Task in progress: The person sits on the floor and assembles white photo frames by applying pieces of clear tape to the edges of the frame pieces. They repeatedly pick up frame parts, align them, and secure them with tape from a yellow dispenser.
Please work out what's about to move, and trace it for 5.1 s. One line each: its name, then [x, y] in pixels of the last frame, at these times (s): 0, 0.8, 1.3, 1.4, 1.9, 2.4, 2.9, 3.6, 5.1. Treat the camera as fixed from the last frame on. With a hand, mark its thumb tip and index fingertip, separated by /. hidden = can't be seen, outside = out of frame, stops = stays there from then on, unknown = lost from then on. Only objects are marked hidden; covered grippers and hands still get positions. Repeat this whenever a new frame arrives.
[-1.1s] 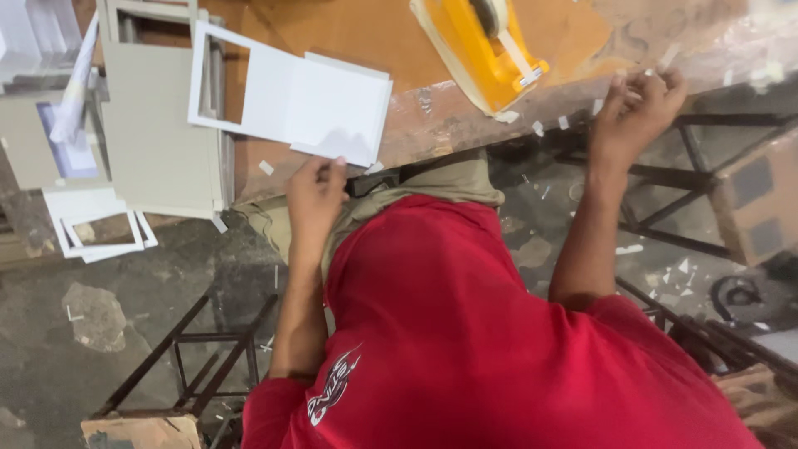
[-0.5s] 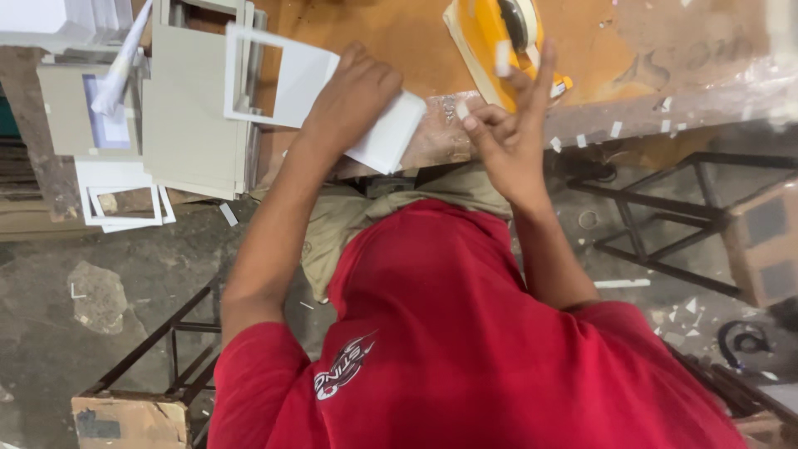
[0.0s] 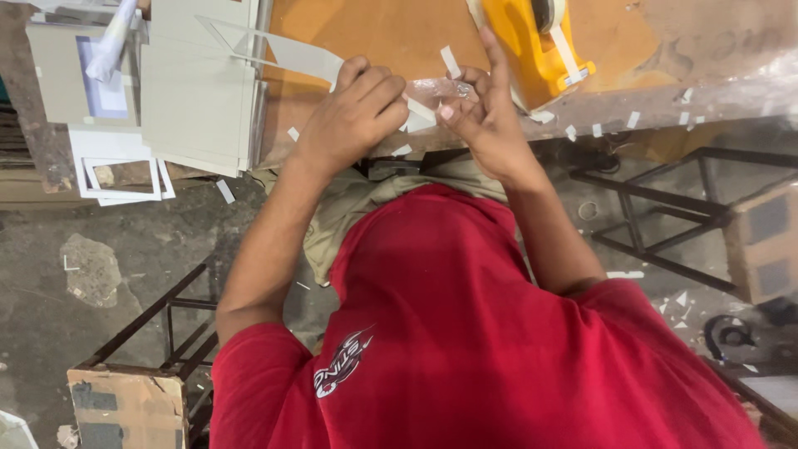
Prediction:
white card frame piece with window cutout: [327, 67] [329, 68] [329, 73] [342, 83] [381, 143] [381, 159] [382, 160] [388, 160] [405, 124]
long strip of clear tape: [449, 61] [455, 54] [485, 51] [483, 57] [434, 32] [414, 46] [416, 46] [393, 44] [412, 14]
small piece of clear tape: [445, 112] [441, 113] [449, 97] [474, 94] [400, 51] [379, 69] [384, 69] hidden hidden
left hand: [397, 113]/[394, 110] [402, 112]/[393, 117] [405, 105]/[396, 111] [401, 100]/[397, 102] [377, 79]/[372, 77] [377, 82]/[375, 72] [378, 80]/[377, 73] [375, 78]/[376, 71] [378, 38]/[390, 23]
right hand: [442, 113]/[489, 33] [440, 113]/[498, 29] [455, 95]/[502, 42] [467, 92]/[509, 42] [421, 90]/[424, 82] [405, 99]/[408, 91] [406, 96]/[408, 87] [401, 89]/[402, 88] [408, 57]/[407, 47]

